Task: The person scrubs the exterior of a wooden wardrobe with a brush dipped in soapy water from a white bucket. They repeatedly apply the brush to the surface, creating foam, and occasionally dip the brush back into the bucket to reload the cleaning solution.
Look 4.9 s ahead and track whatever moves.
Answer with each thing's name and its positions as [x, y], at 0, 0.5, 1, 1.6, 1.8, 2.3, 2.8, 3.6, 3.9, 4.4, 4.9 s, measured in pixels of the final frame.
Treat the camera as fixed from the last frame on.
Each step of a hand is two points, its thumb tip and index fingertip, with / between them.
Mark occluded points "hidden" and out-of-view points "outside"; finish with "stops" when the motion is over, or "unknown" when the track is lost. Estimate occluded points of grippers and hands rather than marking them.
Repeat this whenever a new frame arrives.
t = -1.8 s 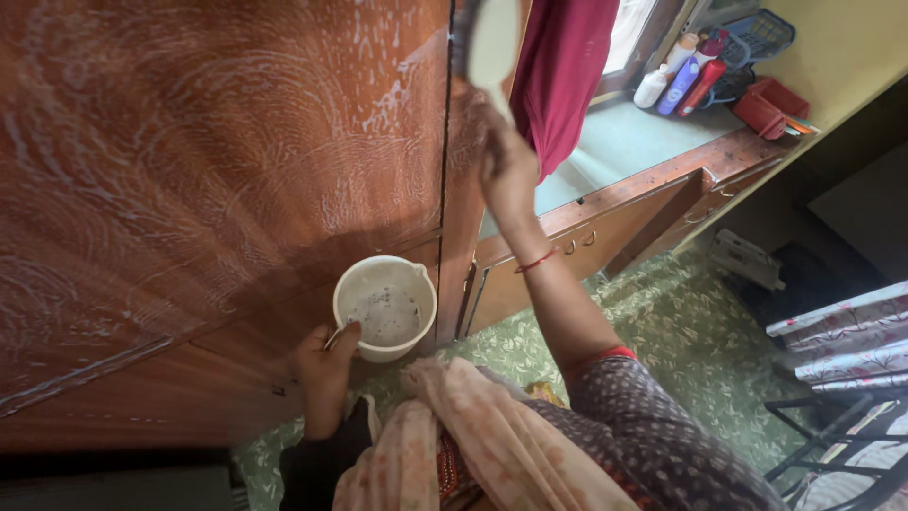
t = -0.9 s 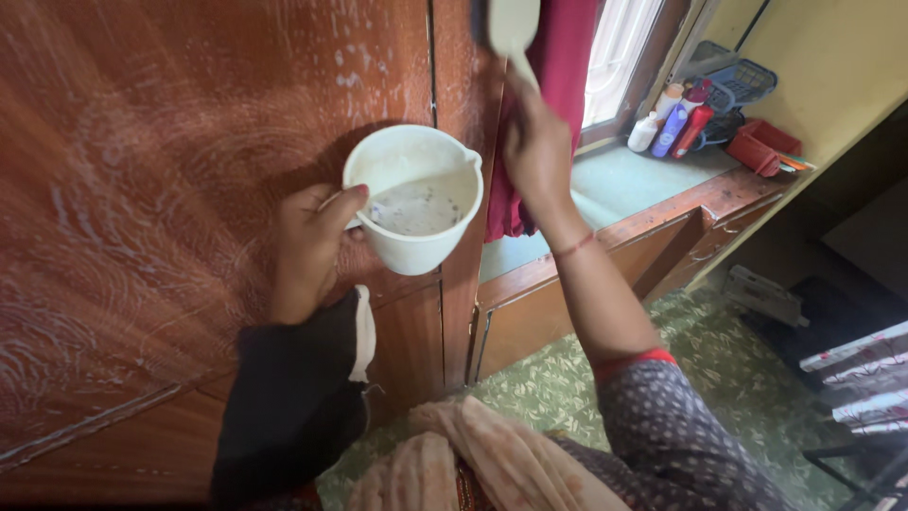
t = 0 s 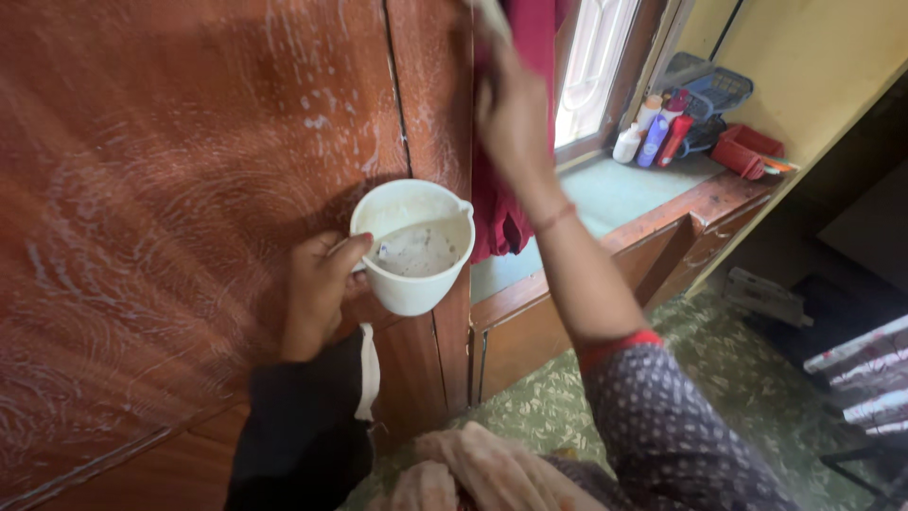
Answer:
white plastic mug: [411, 244] [412, 256] [413, 276] [344, 315] [324, 328] [293, 348] [267, 374] [262, 382] [272, 382] [279, 376] [292, 379]
cream scrub brush with blue grip: [491, 17] [482, 28] [458, 117] [390, 183] [405, 122] [424, 151] [390, 176] [237, 184] [380, 152] [392, 134] [443, 106]
left hand: [364, 239]/[365, 250] [366, 251]/[369, 265] [366, 272]/[371, 283] [297, 329]/[301, 340] [278, 349]/[281, 363] [244, 373]/[247, 386] [215, 404]/[220, 410] [209, 413]/[214, 425] [216, 411]/[223, 417] [224, 407]/[232, 411] [240, 404]/[247, 406]
right hand: [490, 65]/[477, 18] [490, 92]/[481, 50] [467, 170]/[455, 133] [434, 224]/[404, 199] [435, 197]/[414, 167] [427, 215]/[418, 191] [393, 234]/[382, 215] [305, 240]/[267, 213] [380, 210]/[366, 176] [396, 200]/[381, 161] [435, 180]/[426, 142]

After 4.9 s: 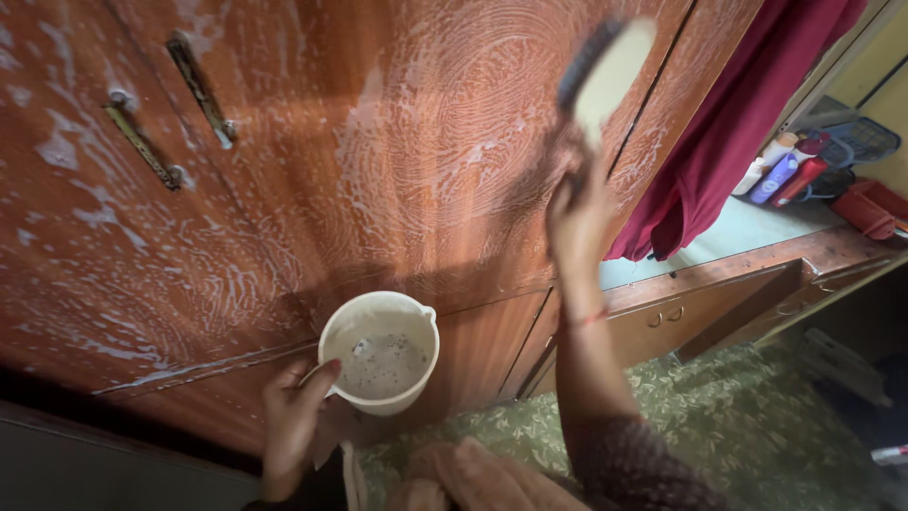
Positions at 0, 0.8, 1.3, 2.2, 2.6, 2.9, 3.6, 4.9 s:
white plastic mug: [379, 352] [372, 356] [378, 370] [366, 376] [368, 376] [372, 377] [346, 398] outside
cream scrub brush with blue grip: [594, 102] [424, 238] [450, 262] [461, 306] [509, 265] [465, 244] [465, 223] [113, 323]
left hand: [333, 366]/[337, 368] [329, 375]/[333, 375] [337, 389]/[333, 399] [326, 393]/[320, 406] [329, 395]/[322, 409] [331, 396]/[324, 409] [306, 422]/[297, 449] outside
right hand: [565, 181]/[566, 140] [453, 289]/[446, 286] [466, 305]/[458, 289] [472, 338]/[469, 319] [501, 304]/[502, 288] [479, 297]/[471, 282] [465, 269]/[459, 253] [198, 348]/[167, 346]

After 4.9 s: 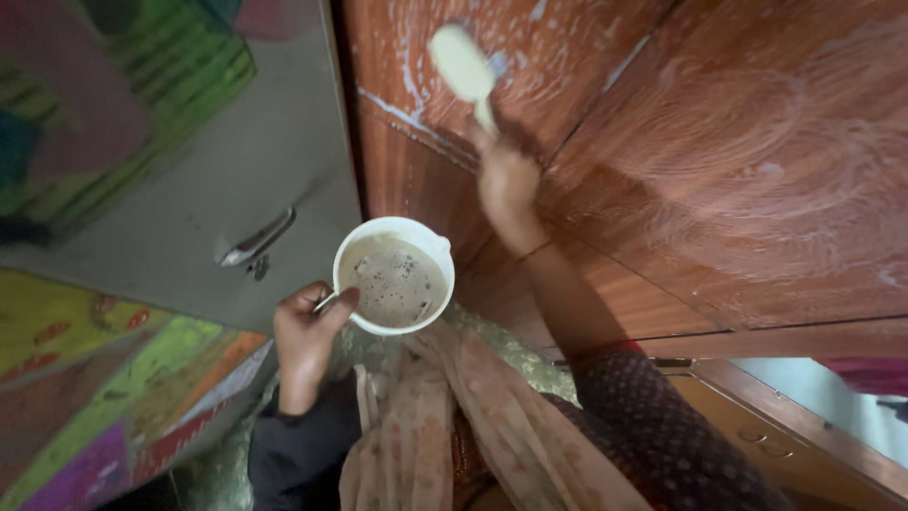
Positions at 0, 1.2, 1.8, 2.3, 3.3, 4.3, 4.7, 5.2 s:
white plastic mug: [394, 275] [336, 267] [362, 247] [412, 237] [532, 246] [569, 295] [588, 324] [594, 330]
cream scrub brush with blue grip: [472, 85] [420, 151] [526, 55] [599, 153] [728, 131] [668, 312] [657, 344] [629, 354]
left hand: [353, 291]/[345, 315] [296, 290]/[294, 305] [319, 265]/[315, 287] [368, 245]/[366, 263] [490, 236]/[483, 244] [536, 281]/[526, 288] [558, 308]/[543, 318] [564, 314]/[545, 322]
right hand: [494, 154]/[481, 134] [442, 187]/[434, 177] [516, 120]/[511, 91] [583, 214]/[584, 192] [705, 216]/[713, 183] [650, 349]/[655, 334] [641, 367]/[647, 354] [603, 372]/[612, 365]

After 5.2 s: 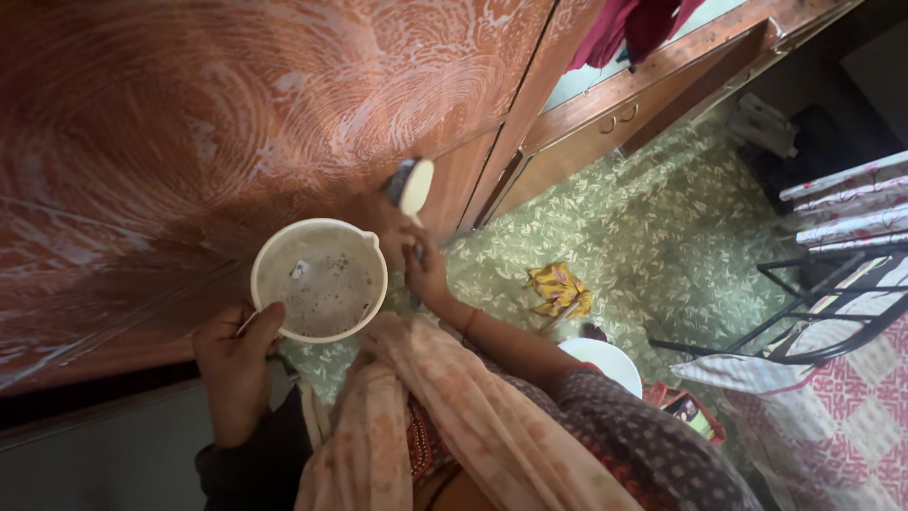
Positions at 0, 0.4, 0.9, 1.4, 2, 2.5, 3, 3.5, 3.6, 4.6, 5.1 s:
white plastic mug: [319, 280] [311, 283] [319, 282] [324, 281] [334, 269] [325, 275] [206, 371] [203, 477] [201, 496] outside outside
cream scrub brush with blue grip: [411, 207] [433, 183] [437, 181] [470, 159] [521, 73] [464, 186] [340, 286] [257, 327] [246, 339] [216, 372] outside
left hand: [277, 308]/[272, 336] [272, 311]/[263, 343] [277, 312]/[276, 335] [284, 310]/[283, 334] [292, 297]/[295, 307] [288, 306]/[289, 319] [182, 420]/[191, 425] outside outside outside outside
right hand: [412, 243]/[413, 229] [425, 222]/[442, 197] [428, 211]/[439, 192] [452, 194]/[460, 172] [495, 132]/[500, 118] [460, 222]/[456, 202] [365, 303]/[350, 289] [294, 342]/[285, 320] [285, 353]/[276, 330] [266, 379]/[248, 353] [195, 469]/[113, 492]

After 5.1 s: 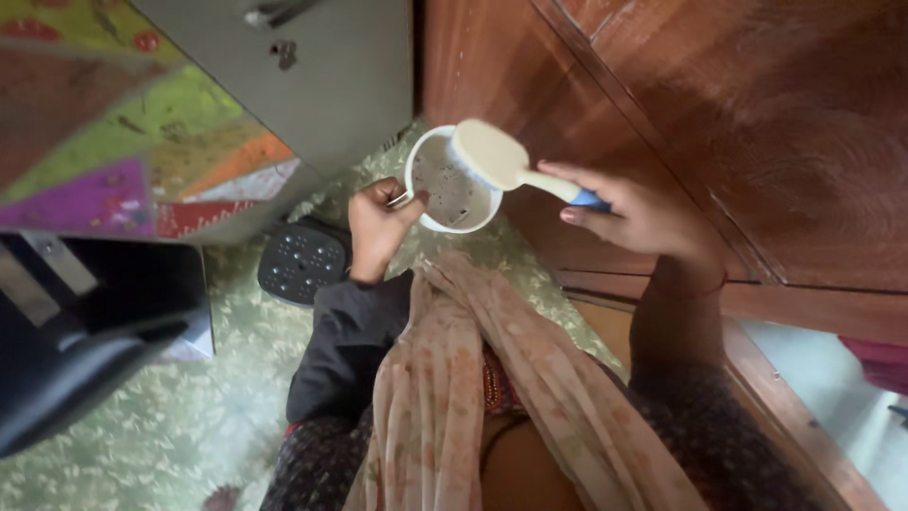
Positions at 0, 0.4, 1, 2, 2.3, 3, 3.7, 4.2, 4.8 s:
white plastic mug: [453, 180] [469, 219] [442, 193] [450, 160] [455, 170] [509, 151] [544, 223] [542, 235] [540, 248]
cream scrub brush with blue grip: [514, 168] [470, 217] [448, 197] [465, 179] [475, 180] [572, 150] [893, 265] [857, 152] [824, 134]
left hand: [421, 197]/[405, 212] [435, 231]/[425, 229] [420, 197]/[407, 198] [424, 162]/[412, 175] [426, 167]/[408, 183] [479, 149]/[458, 164] [524, 205]/[504, 206] [528, 212]/[509, 212] [528, 227]/[509, 227]
right hand: [564, 224]/[543, 169] [497, 231]/[469, 213] [471, 226]/[456, 204] [499, 214]/[480, 177] [511, 215]/[487, 178] [603, 211]/[596, 166] [758, 296]/[797, 277] [774, 218]/[783, 208] [764, 226]/[778, 198]

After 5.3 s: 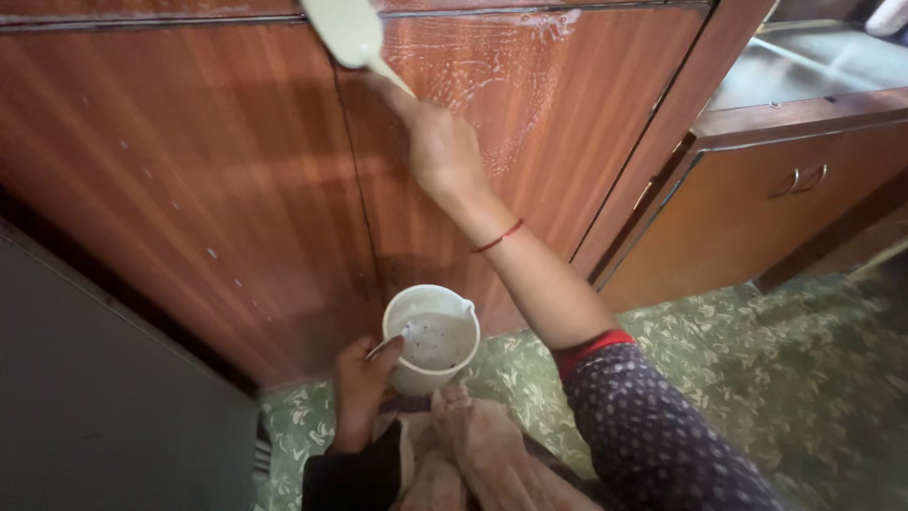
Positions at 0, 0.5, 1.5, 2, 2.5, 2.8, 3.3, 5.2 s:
white plastic mug: [431, 336] [422, 332] [441, 327] [437, 338] [396, 338] [402, 340] [432, 349] [475, 333]
cream scrub brush with blue grip: [359, 48] [666, 29] [544, 47] [644, 21] [346, 141] [526, 161] [460, 329] [531, 244]
left hand: [399, 342]/[394, 361] [389, 340]/[388, 358] [408, 334]/[404, 353] [404, 347]/[400, 364] [365, 355]/[360, 379] [371, 356]/[367, 379] [407, 356]/[399, 375] [444, 343]/[433, 363]
right hand: [436, 127]/[397, 81] [642, 93]/[653, 40] [562, 96]/[557, 49] [624, 71]/[623, 23] [407, 181]/[387, 171] [529, 200]/[524, 183] [514, 345]/[475, 326] [539, 274]/[535, 252]

